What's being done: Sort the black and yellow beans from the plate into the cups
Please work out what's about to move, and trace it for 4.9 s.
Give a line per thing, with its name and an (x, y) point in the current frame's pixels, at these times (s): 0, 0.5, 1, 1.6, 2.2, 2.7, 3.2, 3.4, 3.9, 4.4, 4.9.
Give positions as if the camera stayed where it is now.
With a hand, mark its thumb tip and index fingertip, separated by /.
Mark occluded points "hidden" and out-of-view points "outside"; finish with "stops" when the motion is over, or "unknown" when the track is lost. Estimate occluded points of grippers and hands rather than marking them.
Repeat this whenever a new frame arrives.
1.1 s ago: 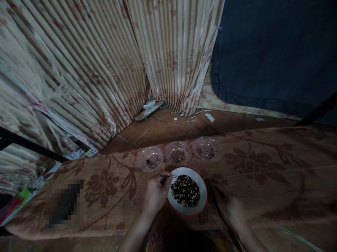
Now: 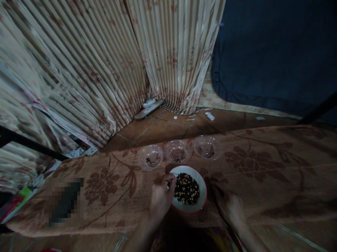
small metal tweezers: (172, 177) (173, 176) (177, 165) (192, 146) (172, 173) (172, 175) (172, 175) (171, 175) (158, 170) (137, 166) (162, 176)
left hand: (174, 180)/(176, 179) (175, 181)/(177, 180) (180, 167)/(181, 167) (196, 149)/(197, 149) (173, 175)/(175, 174) (174, 176)/(177, 177) (174, 176)/(177, 177) (173, 176)/(176, 177) (161, 171)/(161, 171) (141, 165)/(140, 164) (164, 177)/(165, 177)

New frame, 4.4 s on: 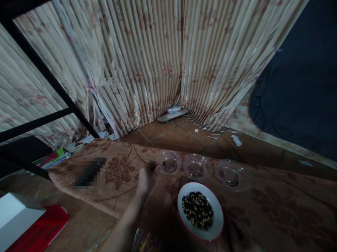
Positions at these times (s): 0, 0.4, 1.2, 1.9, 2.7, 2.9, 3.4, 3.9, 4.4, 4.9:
small metal tweezers: (157, 165) (179, 185) (185, 188) (183, 188) (182, 189) (183, 188) (181, 187) (182, 188) (182, 188) (185, 191)
left hand: (161, 166)/(159, 164) (182, 186)/(182, 187) (186, 190)/(189, 193) (186, 190)/(189, 192) (186, 190)/(189, 193) (185, 190)/(187, 192) (184, 189)/(185, 192) (184, 190)/(186, 194) (185, 190)/(187, 193) (187, 192)/(190, 194)

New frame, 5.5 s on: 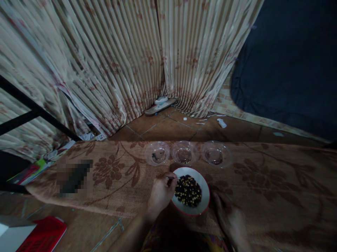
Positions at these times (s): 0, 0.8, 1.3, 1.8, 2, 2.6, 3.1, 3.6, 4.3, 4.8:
small metal tweezers: (174, 177) (158, 166) (144, 157) (167, 172) (173, 175) (176, 176) stops
left hand: (176, 179)/(178, 182) (161, 167)/(162, 167) (147, 158)/(147, 156) (171, 172)/(172, 172) (175, 176)/(178, 175) (177, 177)/(180, 177) (178, 178)/(182, 179) stops

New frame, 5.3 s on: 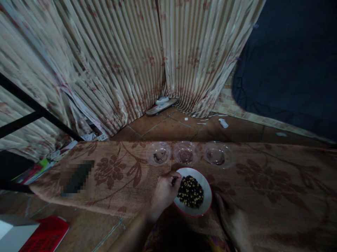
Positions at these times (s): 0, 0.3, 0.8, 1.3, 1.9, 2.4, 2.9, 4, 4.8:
small metal tweezers: (178, 177) (177, 177) (177, 177) (178, 178) (178, 178) (162, 167) (149, 160) (177, 178) (178, 179)
left hand: (179, 178)/(183, 181) (178, 178)/(181, 180) (179, 179)/(182, 180) (179, 179)/(183, 180) (180, 179)/(183, 181) (165, 167)/(167, 168) (153, 160)/(154, 159) (179, 180)/(183, 181) (179, 180)/(183, 181)

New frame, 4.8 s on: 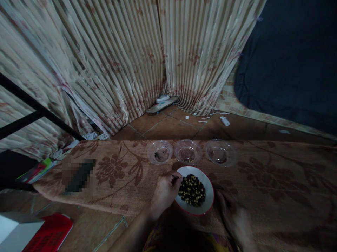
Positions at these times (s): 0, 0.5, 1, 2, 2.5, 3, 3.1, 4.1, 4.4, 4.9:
small metal tweezers: (179, 177) (178, 177) (171, 159) (177, 175) stops
left hand: (181, 178)/(184, 180) (180, 178)/(184, 179) (176, 160)/(177, 161) (179, 176)/(181, 178) stops

